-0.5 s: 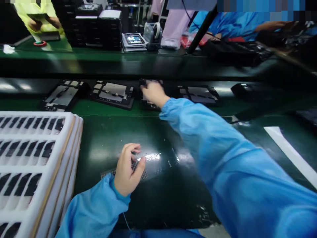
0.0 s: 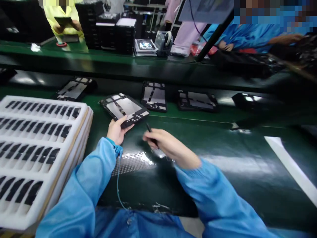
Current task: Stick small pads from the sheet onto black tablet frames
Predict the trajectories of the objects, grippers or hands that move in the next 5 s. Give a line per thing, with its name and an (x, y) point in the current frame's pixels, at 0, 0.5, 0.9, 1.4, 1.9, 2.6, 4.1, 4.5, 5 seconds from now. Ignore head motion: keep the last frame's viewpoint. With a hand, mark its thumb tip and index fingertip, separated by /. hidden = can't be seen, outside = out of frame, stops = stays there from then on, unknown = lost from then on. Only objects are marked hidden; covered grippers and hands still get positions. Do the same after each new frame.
black tweezers: (151, 134) (184, 155) (148, 149) (154, 147) (161, 176) (149, 150) (150, 151) (182, 160) (161, 151)
black tablet frame: (124, 109) (162, 177) (157, 182) stops
left hand: (131, 115)/(131, 114) (149, 165)/(147, 164) (134, 161)/(133, 163) (135, 160)/(132, 160) stops
right hand: (143, 125)/(148, 138) (166, 163)/(167, 158) (140, 159)/(140, 156) (145, 160)/(144, 157) (149, 180)/(147, 173) (140, 160)/(140, 157) (143, 159)/(143, 159) (169, 161)/(169, 158) (147, 161)/(148, 159)

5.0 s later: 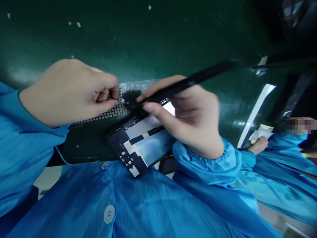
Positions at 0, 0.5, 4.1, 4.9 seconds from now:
black tweezers: (186, 83) (148, 92) hidden hidden
black tablet frame: (149, 134) (149, 134) (177, 148) hidden
right hand: (143, 106)/(141, 100) (126, 108)/(125, 107) (156, 169)/(154, 153) unknown

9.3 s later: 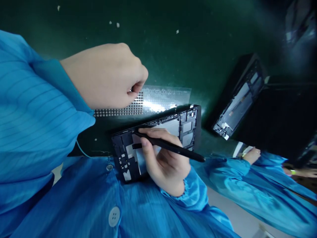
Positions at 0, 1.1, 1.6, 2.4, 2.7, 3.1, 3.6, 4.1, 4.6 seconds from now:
black tweezers: (169, 146) (183, 142) (205, 118) (233, 87) (219, 129) (239, 120) (185, 77) (234, 127) (233, 125)
left hand: (133, 89)/(125, 93) (133, 91)/(128, 95) (138, 91)/(132, 95) (142, 90)/(133, 92) (142, 91)/(131, 88) (142, 90)/(132, 88) (150, 90)/(132, 90) (144, 91)/(131, 85) unknown
right hand: (146, 139)/(151, 131) (159, 137)/(165, 131) (155, 120)/(158, 110) (192, 96)/(192, 95) (189, 123)/(194, 118) (186, 115)/(190, 109) (152, 96)/(154, 87) (208, 119)/(208, 117) (192, 117)/(194, 113)

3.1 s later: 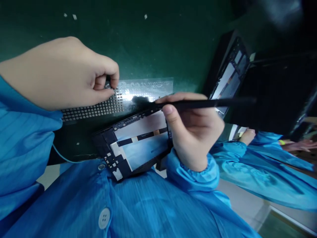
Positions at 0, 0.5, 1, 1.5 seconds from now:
black tweezers: (206, 104) (146, 66) (208, 111) (204, 109)
right hand: (158, 106)/(160, 99) (115, 91)/(124, 81) (183, 107)/(183, 105) (167, 107)/(167, 103)

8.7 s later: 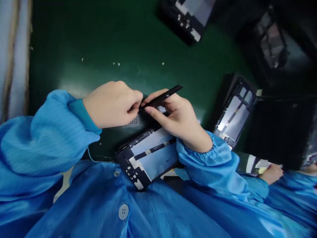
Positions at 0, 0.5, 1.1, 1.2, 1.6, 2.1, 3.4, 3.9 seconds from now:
black tweezers: (162, 97) (160, 98) (177, 98) (175, 124) (162, 151) (161, 102) (178, 117) (161, 106)
right hand: (145, 110)/(144, 104) (140, 114)/(142, 107) (153, 116)/(156, 108) (155, 130)/(158, 122) (140, 152)/(143, 145) (143, 115)/(143, 109) (146, 129)/(146, 124) (140, 120)/(142, 114)

